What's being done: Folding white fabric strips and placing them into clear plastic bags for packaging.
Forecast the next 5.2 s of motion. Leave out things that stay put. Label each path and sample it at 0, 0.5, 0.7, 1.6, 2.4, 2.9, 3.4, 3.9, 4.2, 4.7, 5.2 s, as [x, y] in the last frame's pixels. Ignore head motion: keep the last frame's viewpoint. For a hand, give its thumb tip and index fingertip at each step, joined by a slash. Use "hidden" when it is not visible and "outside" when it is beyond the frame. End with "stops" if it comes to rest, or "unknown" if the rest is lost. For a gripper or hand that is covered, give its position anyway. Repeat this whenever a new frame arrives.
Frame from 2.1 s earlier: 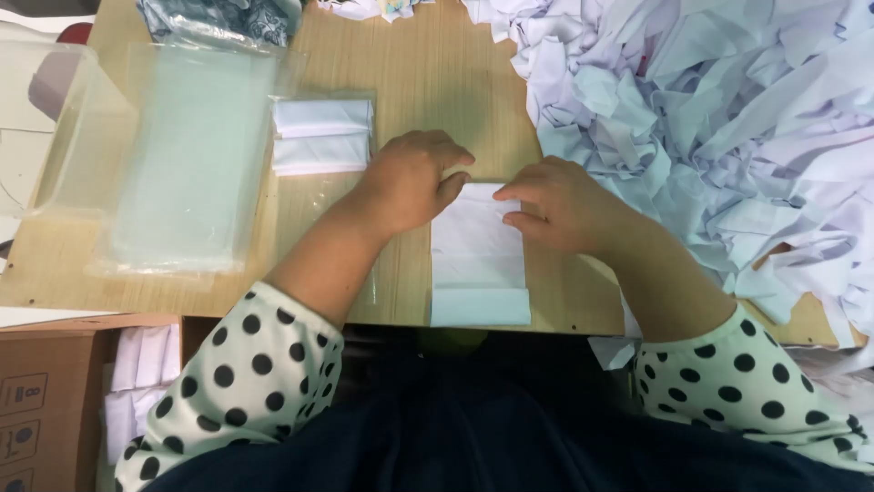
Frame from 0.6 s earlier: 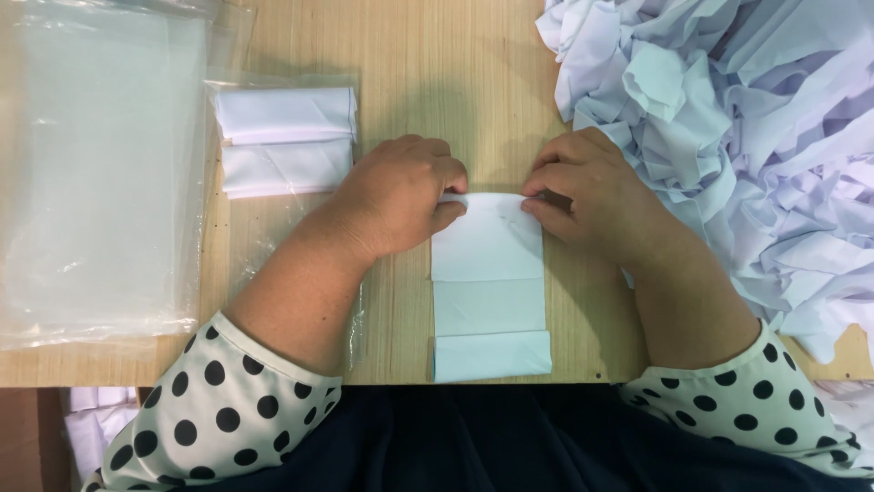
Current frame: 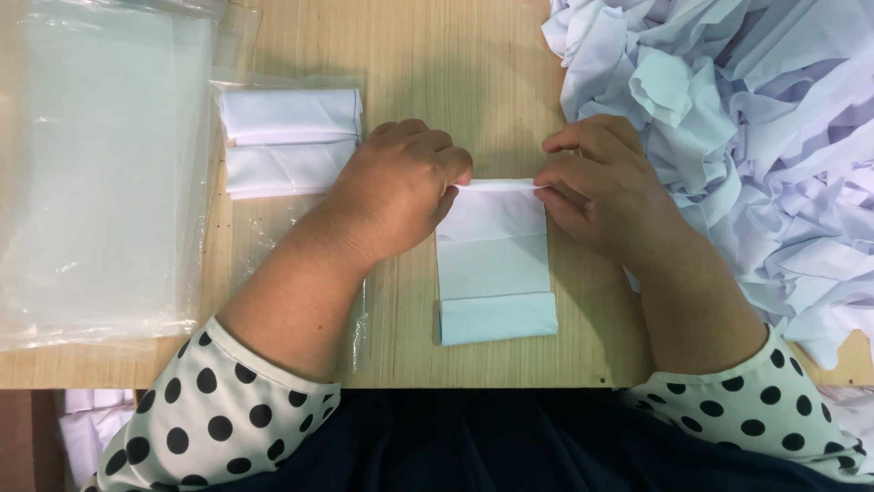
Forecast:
white fabric strip: [494, 260] [492, 266] [492, 267] [491, 270] [485, 241] [486, 245] stops
left hand: [444, 184]/[448, 183] [438, 218]/[440, 221] [440, 221]/[438, 224] [445, 219]/[447, 207] [434, 193]/[445, 184] [428, 214]/[440, 218] [457, 200]/[464, 194] [461, 225]/[467, 226] [465, 237]/[468, 236] [461, 250]/[466, 243] [472, 244]/[470, 228]
right hand: [544, 186]/[545, 183] [544, 218]/[542, 208] [541, 223]/[541, 215] [530, 228]/[529, 194] [536, 197]/[541, 194] [547, 224]/[538, 214] [535, 209]/[534, 203] [527, 261]/[531, 249] [524, 272]/[532, 258] [524, 255]/[535, 254] [529, 219]/[529, 198]

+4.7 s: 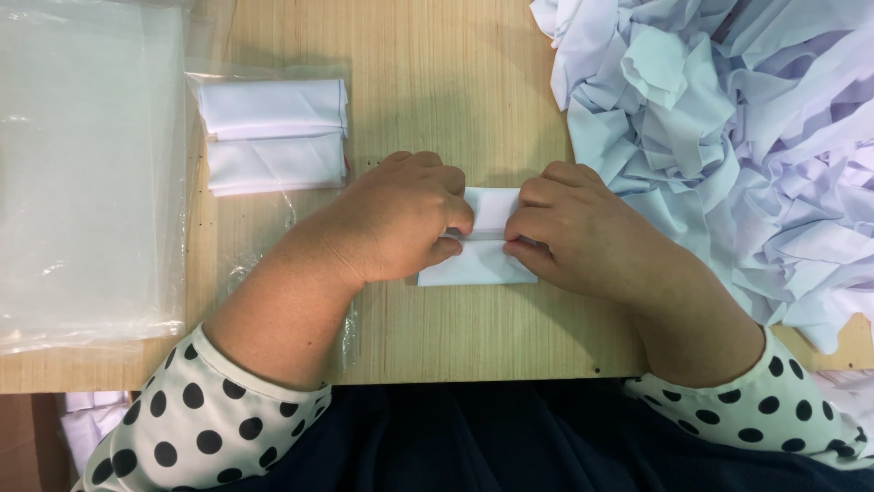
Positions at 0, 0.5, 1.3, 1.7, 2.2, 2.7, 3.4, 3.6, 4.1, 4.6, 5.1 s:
white fabric strip: [482, 236] [482, 236] [480, 214] [477, 220] [483, 229] [483, 237] [474, 237] [468, 236] [524, 338] [499, 333] [496, 346]
left hand: [451, 240]/[455, 233] [462, 234]/[459, 217] [443, 183]/[448, 169] [448, 197]/[453, 180] [441, 221]/[445, 217] [433, 244]/[435, 250] [450, 208]/[456, 214] [458, 186]/[467, 189] [511, 384]/[525, 332] [492, 385]/[506, 323] [469, 387]/[486, 366]
right hand: [517, 243]/[527, 242] [521, 206]/[520, 185] [527, 188]/[523, 175] [520, 195]/[519, 185] [526, 224]/[527, 218] [526, 259]/[524, 252] [524, 260]/[526, 253] [518, 256]/[522, 255] [541, 355]/[552, 353] [481, 405]/[511, 331] [506, 387]/[520, 342]

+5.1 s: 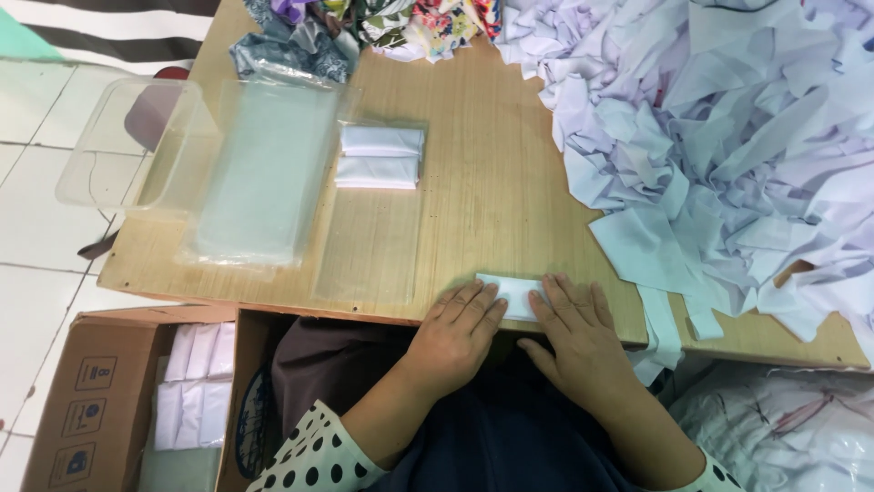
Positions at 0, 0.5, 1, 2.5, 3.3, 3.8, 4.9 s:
white fabric strip: [513, 297] [507, 311] [506, 311] [522, 325] [583, 313] [490, 337] [499, 314]
clear plastic bag with folded white fabric: [374, 205] [374, 205] [380, 211] [416, 236] [428, 232] stops
left hand: [492, 320]/[505, 302] [463, 336]/[465, 321] [380, 317]/[363, 288] [433, 314]/[438, 315] [467, 307]/[469, 306] [479, 295]/[479, 294] [464, 317]/[461, 316]
right hand: [523, 344]/[532, 297] [523, 334]/[517, 317] [528, 324]/[516, 318] [526, 330]/[522, 323] [585, 315]/[588, 304] [499, 338]/[490, 340] [500, 323]/[500, 309]

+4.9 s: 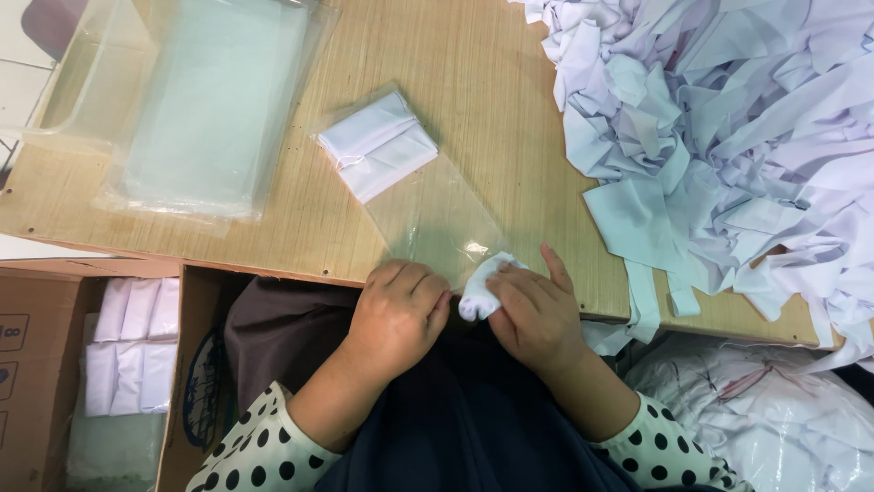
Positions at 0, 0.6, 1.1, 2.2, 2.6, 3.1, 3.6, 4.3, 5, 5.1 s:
white fabric strip: [486, 286] [481, 283] [479, 276] [461, 281] [454, 282] [451, 284] [444, 283] [435, 278] [428, 279] [428, 279]
clear plastic bag with folded white fabric: [410, 189] [410, 186] [411, 184] [402, 189] [400, 187] [400, 185] [396, 185] stops
left hand: [448, 287]/[445, 286] [438, 284]/[444, 283] [430, 289]/[444, 284] [440, 296]/[436, 300] [437, 294]/[434, 299] [440, 309]/[429, 298] [419, 293]/[425, 292] [414, 294]/[414, 292] [414, 303]/[409, 296] [410, 295]/[408, 297]
right hand: [487, 296]/[488, 281] [469, 296]/[465, 284] [471, 282]/[465, 270] [494, 285]/[495, 268] [487, 265]/[487, 260] [476, 294]/[475, 278] [471, 281]/[469, 273] [466, 277]/[462, 278] [452, 288]/[448, 281] [452, 289]/[450, 283]

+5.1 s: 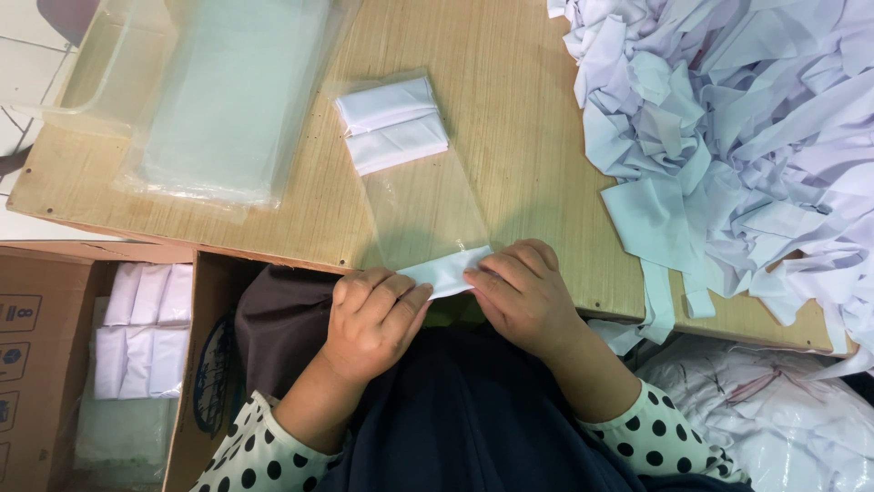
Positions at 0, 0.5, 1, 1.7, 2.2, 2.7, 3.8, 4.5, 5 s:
white fabric strip: [447, 272] [450, 284] [446, 283] [449, 274] [437, 268] [427, 267] [450, 254] [454, 259] [457, 257]
clear plastic bag with folded white fabric: [411, 176] [426, 192] [424, 191] [428, 187] [421, 184] [415, 184] [439, 186] [448, 191] [456, 190]
left hand: [429, 288]/[426, 289] [427, 304]/[420, 299] [419, 302]/[421, 297] [422, 298]/[419, 293] [409, 292]/[412, 294] [394, 289]/[404, 292] [418, 270]/[418, 278] [425, 282]/[423, 288] [426, 275]/[427, 284]
right hand: [470, 283]/[468, 276] [474, 291]/[477, 295] [477, 285]/[467, 285] [464, 286]/[459, 279] [448, 275]/[443, 270] [421, 278]/[417, 268] [479, 267]/[490, 270] [486, 275]/[486, 286] [500, 277]/[492, 287]

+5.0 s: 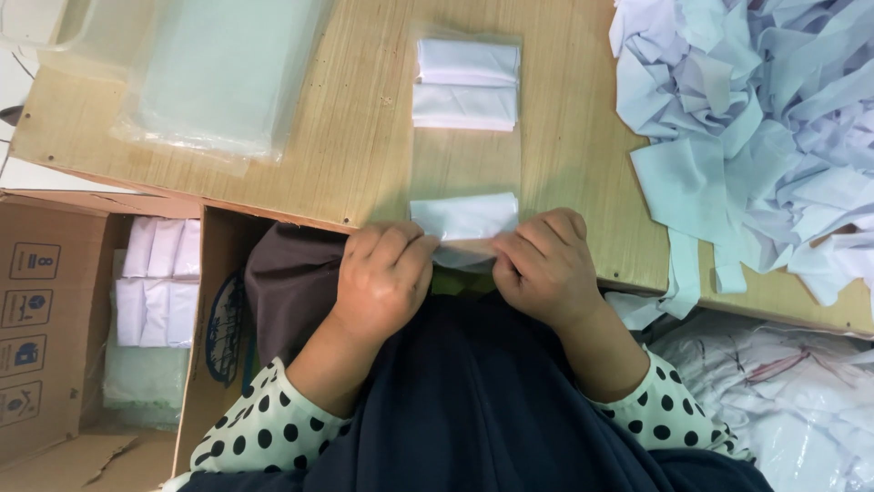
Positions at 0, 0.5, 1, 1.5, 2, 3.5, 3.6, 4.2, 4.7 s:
white fabric strip: [464, 217] [466, 209] [467, 198] [465, 199] [468, 173] [465, 143] [466, 147] [364, 135] [358, 136]
clear plastic bag with folded white fabric: [466, 145] [470, 142] [471, 143] [471, 143] [472, 142] [464, 153] [464, 157] [366, 143] [355, 139]
left hand: [430, 236]/[432, 245] [455, 264]/[458, 245] [468, 269]/[454, 240] [456, 235]/[453, 232] [453, 226]/[451, 211] [456, 220]/[449, 186] [466, 241]/[459, 202] [366, 254]/[350, 220] [459, 302]/[456, 252]
right hand: [510, 241]/[501, 251] [513, 242]/[495, 242] [500, 246]/[497, 245] [483, 237]/[490, 234] [485, 238]/[490, 215] [476, 219]/[497, 175] [481, 213]/[500, 170] [387, 226]/[400, 169] [450, 258]/[456, 224]

